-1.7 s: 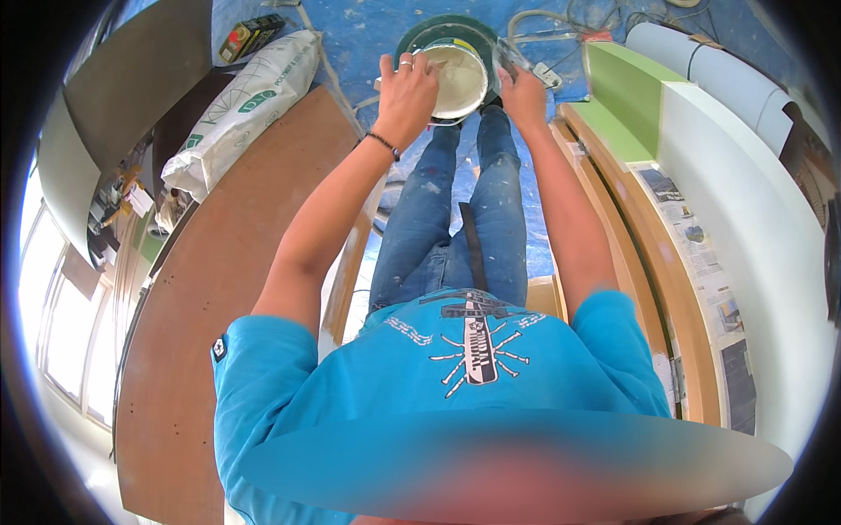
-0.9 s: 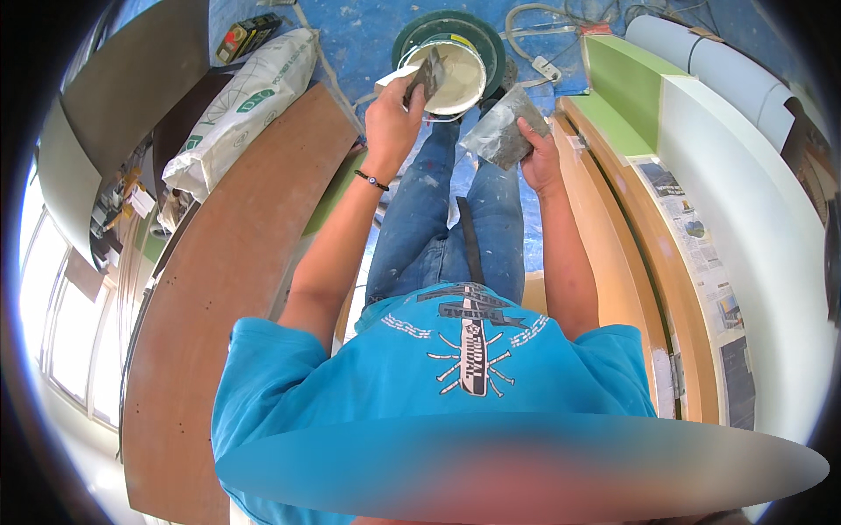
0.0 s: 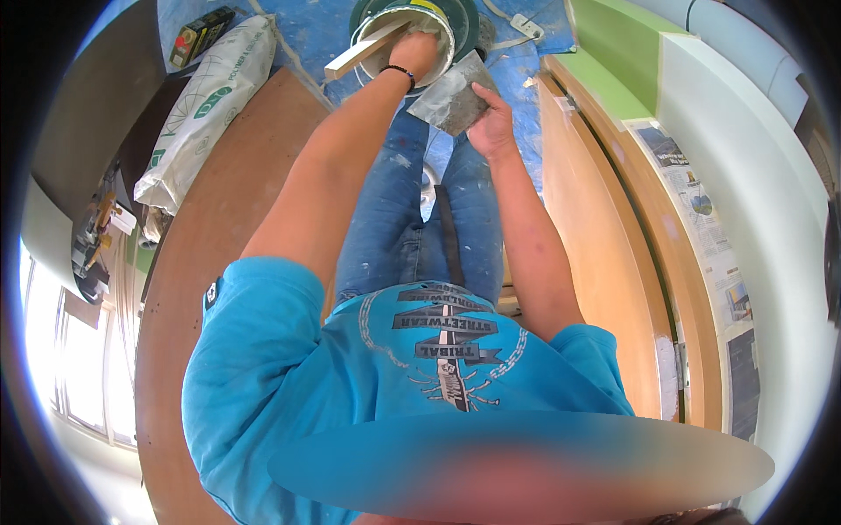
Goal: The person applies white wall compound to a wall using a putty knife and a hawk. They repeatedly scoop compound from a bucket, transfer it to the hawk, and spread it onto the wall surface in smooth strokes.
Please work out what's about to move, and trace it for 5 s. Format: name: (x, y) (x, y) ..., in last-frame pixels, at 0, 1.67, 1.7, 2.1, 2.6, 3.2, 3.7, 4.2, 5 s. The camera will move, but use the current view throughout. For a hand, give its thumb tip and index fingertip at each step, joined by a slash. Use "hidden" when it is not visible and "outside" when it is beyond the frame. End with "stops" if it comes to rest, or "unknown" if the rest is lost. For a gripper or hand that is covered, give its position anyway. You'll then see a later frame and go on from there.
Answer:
small metal scraper blade: (420, 29) hidden hidden (426, 30) (410, 42) (374, 73) (302, 326) (318, 507) (287, 465)
large metal scraper plate (hawk): (455, 94) (507, 109) (506, 111) (503, 119) (513, 119) (506, 73) (385, 61) (237, 440) (294, 485)
left hand: (427, 48)/(425, 48) (410, 50)/(408, 53) (412, 50)/(409, 52) (428, 50)/(426, 50) (416, 53)/(419, 51) (373, 91)/(375, 70) (317, 328)/(297, 323) (350, 484)/(348, 511) (305, 464)/(286, 460)
right hand: (477, 84)/(468, 75) (531, 107)/(523, 96) (530, 108)/(523, 96) (527, 116)/(521, 107) (537, 114)/(531, 102) (525, 66)/(521, 57) (391, 23)/(381, 27) (238, 453)/(226, 432) (291, 514)/(268, 499)

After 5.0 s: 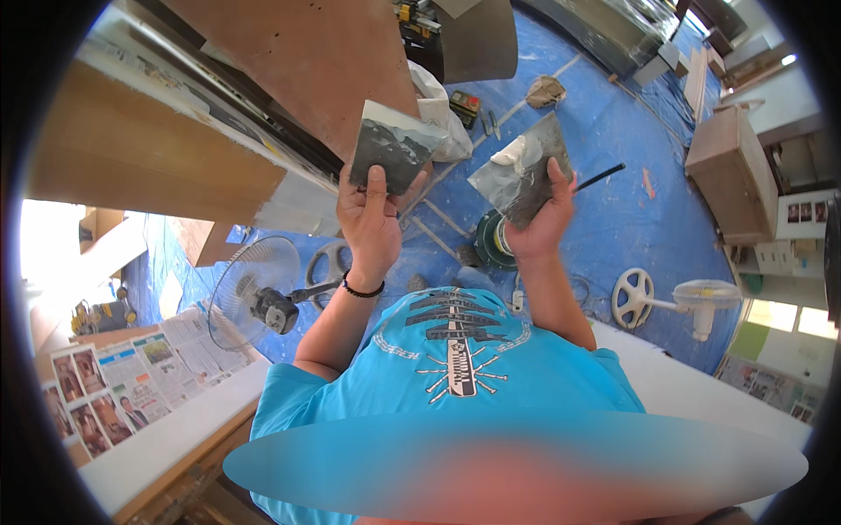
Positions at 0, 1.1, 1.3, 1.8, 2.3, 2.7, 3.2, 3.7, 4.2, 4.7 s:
small metal scraper blade: (394, 147) (453, 183) (410, 156) (473, 175) (476, 160) (448, 114) (499, 154) (418, 137) (447, 174) (387, 204)
large metal scraper plate (hawk): (523, 171) (539, 120) (538, 136) (544, 145) (548, 123) (510, 166) (530, 137) (529, 137) (501, 157) (491, 115)
left hand: (372, 173)/(372, 146) (443, 181)/(440, 170) (390, 151)/(397, 138) (463, 141)/(465, 144) (460, 146)/(455, 143) (425, 121)/(421, 109) (486, 190)/(516, 169) (389, 144)/(390, 129) (435, 148)/(455, 146) (376, 202)/(359, 188)
right hand: (556, 164)/(542, 147) (558, 111)/(550, 99) (550, 116)/(529, 110) (571, 133)/(548, 118) (587, 119)/(557, 103) (540, 135)/(507, 127) (550, 115)/(517, 115) (547, 113)/(517, 110) (520, 124)/(490, 127) (523, 88)/(491, 81)

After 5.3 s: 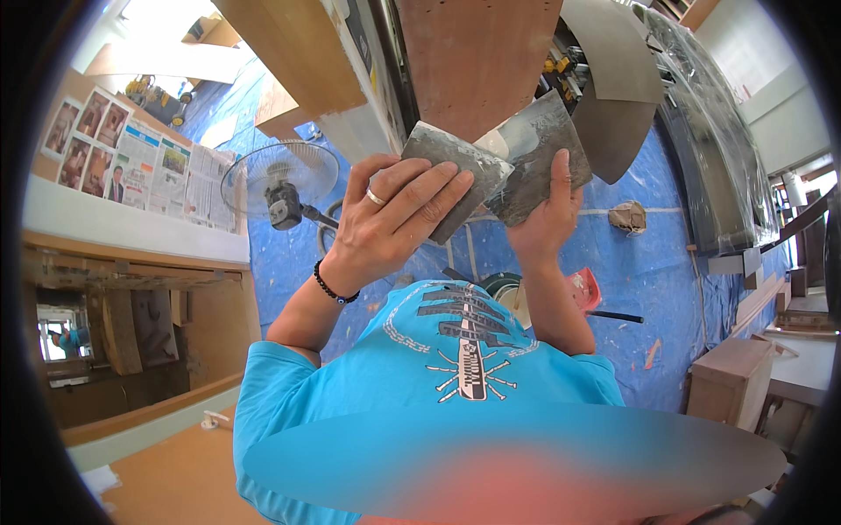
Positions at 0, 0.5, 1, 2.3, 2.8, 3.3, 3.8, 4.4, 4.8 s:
large metal scraper plate (hawk): (532, 155) (528, 153) (524, 133) (512, 137) (519, 139) (522, 136) (522, 131) (516, 127) (513, 124)
left hand: (434, 210)/(463, 177) (402, 213)/(452, 186) unknown
right hand: (564, 157)/(553, 137) (569, 150)/(563, 133) (569, 131)/(559, 119) (554, 137)/(547, 131) (561, 137)/(551, 128) (563, 134)/(552, 123) (565, 129)/(550, 121) (554, 120)/(545, 113) (550, 116)/(540, 108)

